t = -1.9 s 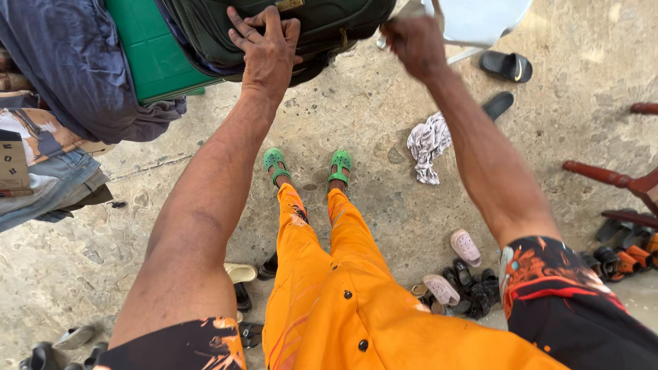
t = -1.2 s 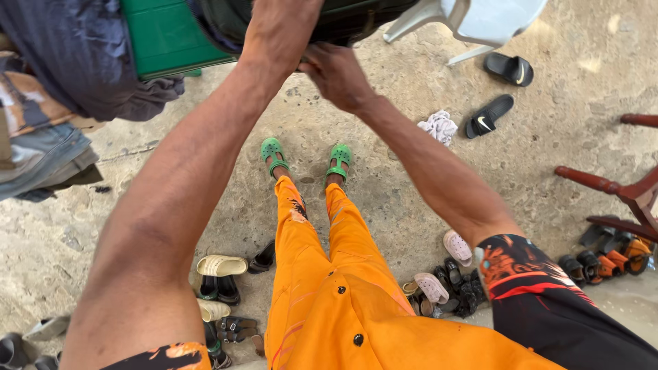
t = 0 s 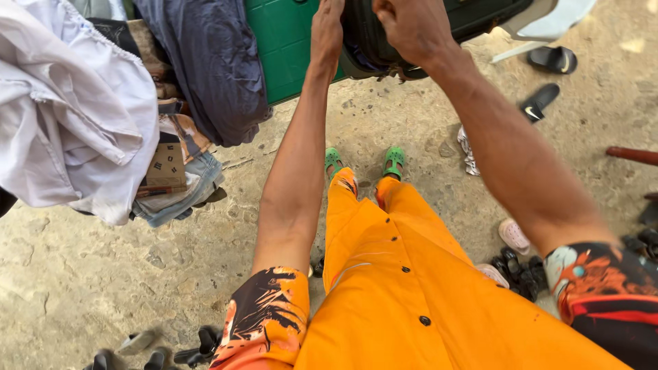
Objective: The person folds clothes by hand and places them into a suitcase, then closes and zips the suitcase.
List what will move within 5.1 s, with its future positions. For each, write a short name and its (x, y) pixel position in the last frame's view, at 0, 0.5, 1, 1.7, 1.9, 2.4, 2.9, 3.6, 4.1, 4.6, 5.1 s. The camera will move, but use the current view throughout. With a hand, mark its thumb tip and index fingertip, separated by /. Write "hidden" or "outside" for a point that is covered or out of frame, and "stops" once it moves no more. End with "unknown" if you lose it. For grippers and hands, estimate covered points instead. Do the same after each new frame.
dark green suitcase: (432, 26) (404, 26) outside outside outside outside outside outside outside (416, 24) (410, 30)
left hand: (335, 3)/outside (372, 57)/(339, 49) (365, 47)/(343, 42) (399, 57)/(387, 58) (404, 51)/(392, 57) (383, 67)/(372, 63) (350, 69)/(343, 60) (325, 61)/(325, 47) (330, 73)/(333, 55) (323, 88)/(329, 70) (328, 107)/(331, 89)
right hand: (383, 11)/(381, 9) (353, 33)/(357, 27) (340, 47)/(363, 30) (347, 48)/(354, 33) (342, 48)/(347, 36) (348, 36)/(360, 25) (340, 9)/(350, 2) (322, 15)/(329, 9) (341, 53)/(352, 34) (327, 45)/(338, 37) (330, 53)/(329, 40)

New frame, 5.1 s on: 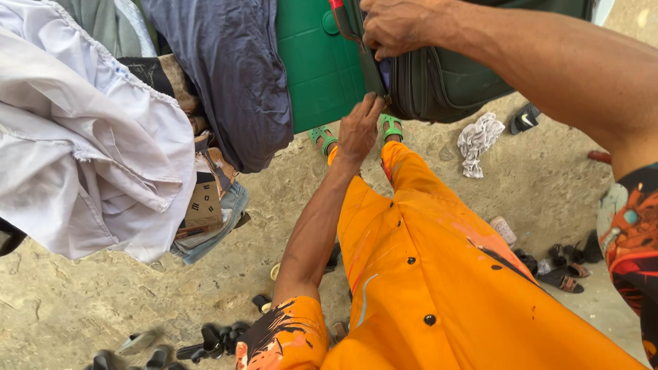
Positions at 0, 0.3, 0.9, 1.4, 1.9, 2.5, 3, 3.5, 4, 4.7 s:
dark green suitcase: (473, 46) (464, 56) (449, 69) (455, 79) (460, 78) (478, 57) (480, 25) (490, 20) (501, 10) (507, 7)
left hand: (372, 115)/(378, 99) (364, 109)/(372, 92) (369, 117)/(374, 107) (363, 108)/(374, 93) (380, 90)/(375, 81) (386, 82)/(371, 63) (379, 97)/(370, 94) (377, 100)/(373, 93) (371, 80)/(366, 74) (368, 93)/(374, 81)
right hand: (381, 61)/(381, 47) (378, 67)/(379, 55) (375, 73)/(377, 62) (391, 106)/(398, 88) (379, 79)/(401, 58) (369, 75)/(389, 59) (354, 69)/(370, 57) (357, 61)/(375, 50) (355, 60)/(362, 48) (358, 57)/(364, 46)

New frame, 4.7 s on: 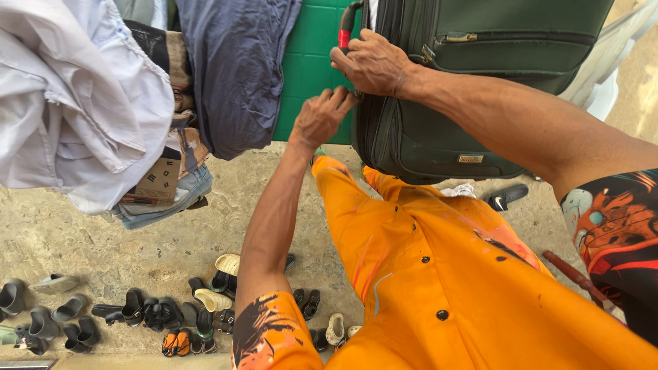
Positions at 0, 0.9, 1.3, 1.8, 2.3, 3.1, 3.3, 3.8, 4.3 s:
dark green suitcase: (481, 72) (469, 67) (466, 73) (453, 72) (446, 60) (472, 57) (473, 60) (473, 53) (478, 61)
left hand: (341, 109)/(349, 99) (352, 117)/(348, 109) (345, 118)/(347, 103) (348, 118)/(351, 108) (362, 115)/(337, 91) (361, 126)/(350, 108) (352, 128)/(349, 117) (342, 106)/(346, 90) (345, 86)/(343, 69)
right hand: (336, 72)/(344, 64) (365, 108)/(374, 93) (365, 109)/(367, 95) (362, 81)/(356, 75) (352, 90)/(353, 78) (337, 84)/(358, 72) (335, 84)/(356, 71) (334, 82)/(356, 70) (339, 72)/(339, 61)

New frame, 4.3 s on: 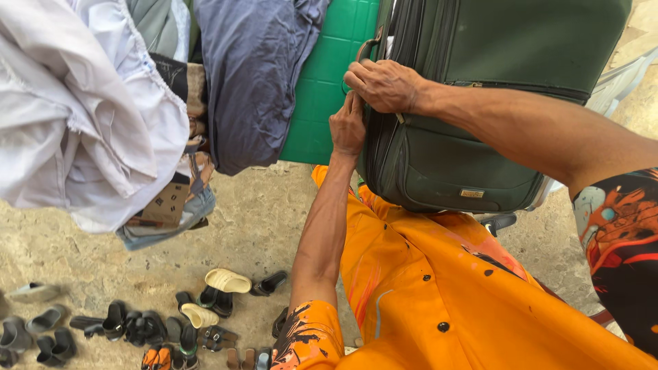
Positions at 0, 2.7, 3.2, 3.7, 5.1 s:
dark green suitcase: (488, 87) (468, 73) (459, 78) (464, 86) (431, 167)
blue-purple garment: (255, 77) (255, 77) (255, 77) (255, 77) (243, 123)
left hand: (360, 103)/(359, 87) outside (348, 37)/(353, 38) (349, 79)/(347, 62) (261, 171)/(266, 155)

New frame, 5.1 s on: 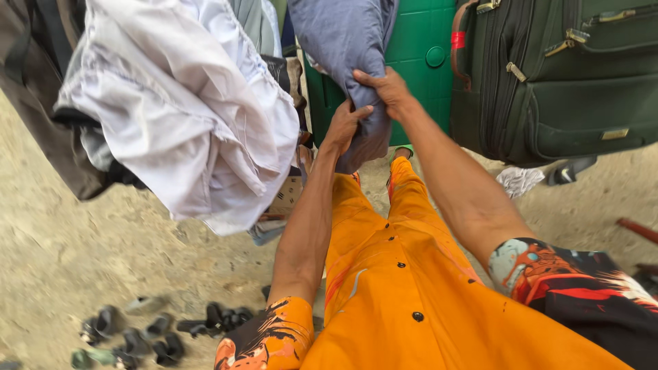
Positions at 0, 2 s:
blue-purple garment: (347, 67) (407, 16)
pile of mixed clothes with white garment: (170, 108) (223, 94)
right hand: (355, 75)/(370, 67) (305, 25)/(300, 31)

